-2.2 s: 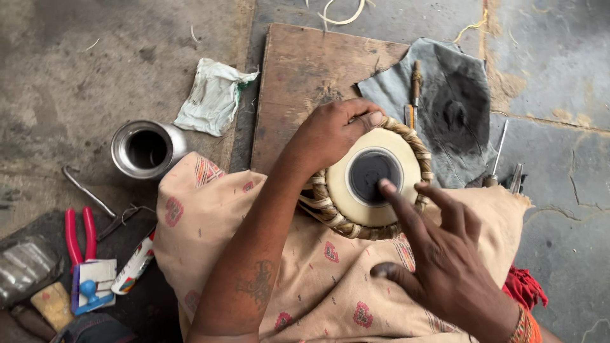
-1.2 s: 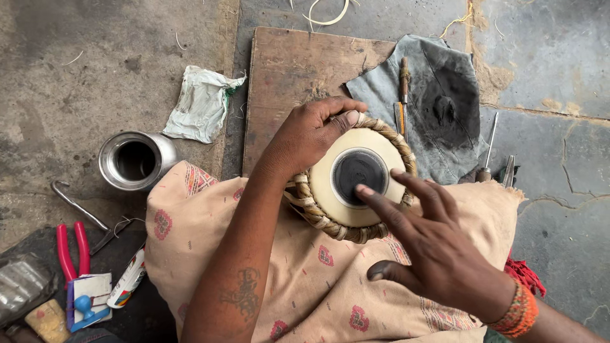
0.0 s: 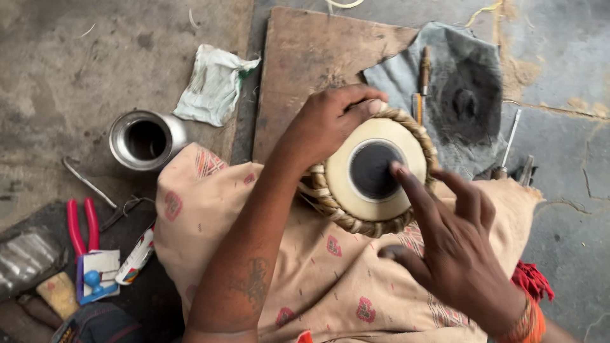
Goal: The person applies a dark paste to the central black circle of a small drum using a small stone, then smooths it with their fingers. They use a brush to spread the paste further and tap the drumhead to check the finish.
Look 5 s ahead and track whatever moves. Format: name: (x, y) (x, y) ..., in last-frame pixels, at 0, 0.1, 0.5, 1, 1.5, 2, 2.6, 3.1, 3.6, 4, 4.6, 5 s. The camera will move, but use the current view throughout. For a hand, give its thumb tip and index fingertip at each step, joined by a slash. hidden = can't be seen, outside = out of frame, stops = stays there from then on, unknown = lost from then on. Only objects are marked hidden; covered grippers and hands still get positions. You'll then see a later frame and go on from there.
left hand: (378, 106)/(380, 98) (379, 106)/(381, 96) (367, 97)/(354, 79) (357, 246)/(362, 200) (421, 104)/(421, 72) (396, 117)/(390, 111) (394, 118)/(387, 112) (392, 118)/(387, 111) (365, 100)/(346, 97) (382, 115)/(383, 105) (384, 115)/(376, 112) (384, 113)/(375, 108)
right hand: (369, 245)/(394, 160) (364, 256)/(392, 176) (430, 150)/(454, 100) (474, 183)/(505, 128) (370, 238)/(389, 154) (371, 255)/(395, 167) (355, 254)/(377, 166) (365, 242)/(388, 162) (402, 206)/(426, 155) (378, 250)/(406, 174) (367, 241)/(390, 160) (362, 243)/(384, 157)

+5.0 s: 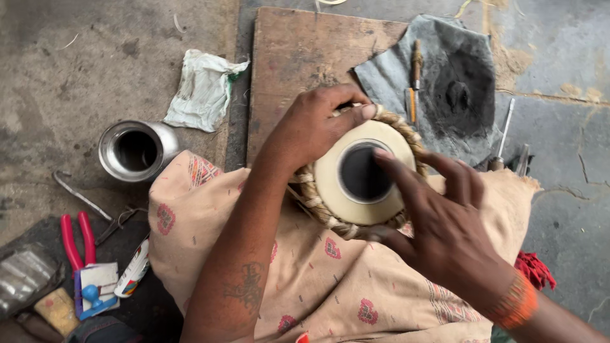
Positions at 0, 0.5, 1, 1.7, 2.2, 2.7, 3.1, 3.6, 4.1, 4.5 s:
left hand: (375, 110)/(366, 105) (355, 94)/(332, 80) (372, 108)/(376, 97) (371, 108)/(373, 99) (365, 100)/(363, 76) (371, 107)/(375, 99) (373, 106)/(374, 100) (364, 96)/(353, 93) (371, 107)/(375, 95) (372, 106)/(375, 94)
right hand: (359, 243)/(376, 156) (382, 244)/(394, 158) (356, 248)/(364, 164) (364, 262)/(377, 165) (390, 265)/(395, 178) (366, 246)/(377, 152) (354, 264)/(359, 176) (382, 229)/(399, 156) (365, 264)/(368, 177) (376, 271)/(382, 175)

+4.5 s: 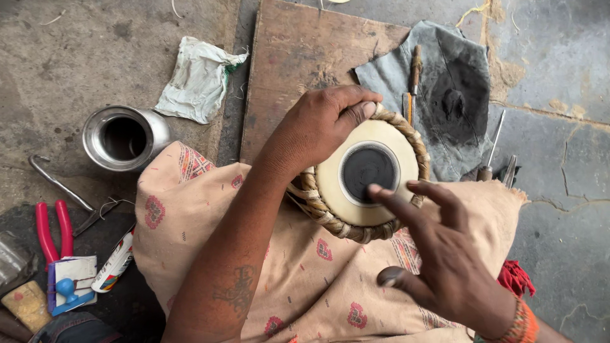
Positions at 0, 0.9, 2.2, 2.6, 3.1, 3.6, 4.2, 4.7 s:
left hand: (373, 108)/(376, 96) (365, 95)/(356, 87) (359, 98)/(331, 96) (379, 112)/(376, 95) (377, 113)/(374, 100) (365, 98)/(345, 83) (371, 109)/(371, 102) (365, 96)/(350, 97)
right hand: (369, 274)/(381, 178) (374, 229)/(401, 157) (379, 237)/(400, 165) (361, 269)/(368, 182) (351, 238)/(375, 153) (375, 247)/(394, 169) (342, 255)/(355, 164) (367, 229)/(393, 153)

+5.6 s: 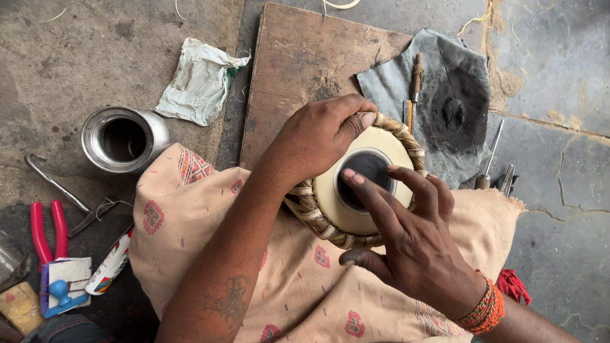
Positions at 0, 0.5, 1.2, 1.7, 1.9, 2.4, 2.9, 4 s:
wooden-handled metal scraper: (415, 96) (415, 96) (415, 96) (415, 96) (415, 96) (415, 96) hidden (464, 74)
left hand: (371, 115)/(371, 109) (359, 105)/(340, 103) (374, 118)/(369, 108) (371, 117)/(369, 106) (365, 117)/(365, 107) (338, 118)/(337, 109) (401, 100)/(409, 86) (448, 79)/(453, 72)
right hand: (342, 263)/(354, 176) (373, 239)/(395, 168) (338, 264)/(356, 175) (351, 242)/(380, 162) (412, 205)/(435, 152) (391, 127)/(403, 121) (399, 103)/(410, 97) (501, 87)/(497, 71)

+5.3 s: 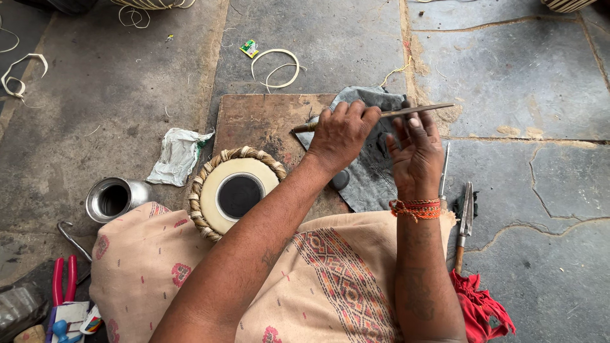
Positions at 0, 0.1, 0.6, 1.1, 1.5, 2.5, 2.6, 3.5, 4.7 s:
small tabla drum: (238, 194) (238, 194) (238, 194) (238, 194) (238, 194) (238, 194) (238, 194) (242, 203) (258, 200)
wooden-handled metal scraper: (376, 115) (380, 121) (386, 125) (373, 118) (374, 123) (369, 127) (371, 126) (405, 164) (394, 142)
grey paste-stained cloth: (367, 152) (367, 152) (367, 152) (367, 152) (367, 153) (356, 141) stops
left hand: (364, 122)/(372, 112) (366, 125)/(375, 116) (380, 131)/(367, 128) (373, 121)/(360, 125) (374, 128)/(360, 128) (367, 133)/(355, 132) (367, 134)/(355, 132) (280, 155)/(289, 153) (271, 143)/(266, 147)
right hand: (415, 122)/(419, 109) (420, 120)/(428, 106) (409, 121)/(407, 121) (394, 129)/(391, 130) (406, 131)/(405, 124) (377, 142)/(373, 135) (384, 127)/(377, 119) (402, 140)/(404, 141) (396, 137)/(395, 116)

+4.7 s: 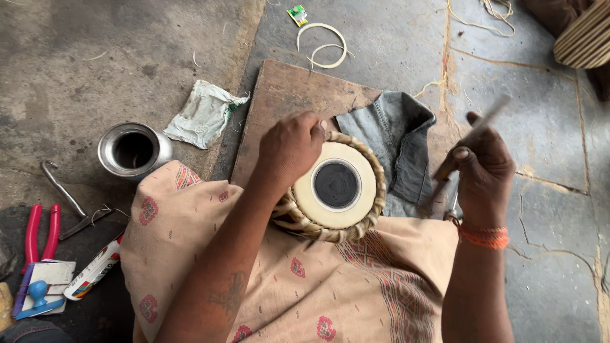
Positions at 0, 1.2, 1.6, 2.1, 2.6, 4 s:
wooden-handled metal scraper: (459, 157) (418, 219) (420, 222) (421, 241) (422, 232) (423, 245)
left hand: (324, 125)/(313, 128) (346, 137)/(338, 134) (348, 137)/(340, 136) (346, 137)/(339, 137) (346, 137)/(340, 138) (340, 139)/(333, 137)
right hand: (456, 152)/(460, 131) (381, 204)/(360, 180) (385, 207)/(362, 182) (384, 222)/(361, 195) (382, 217)/(360, 192) (382, 224)/(363, 199)

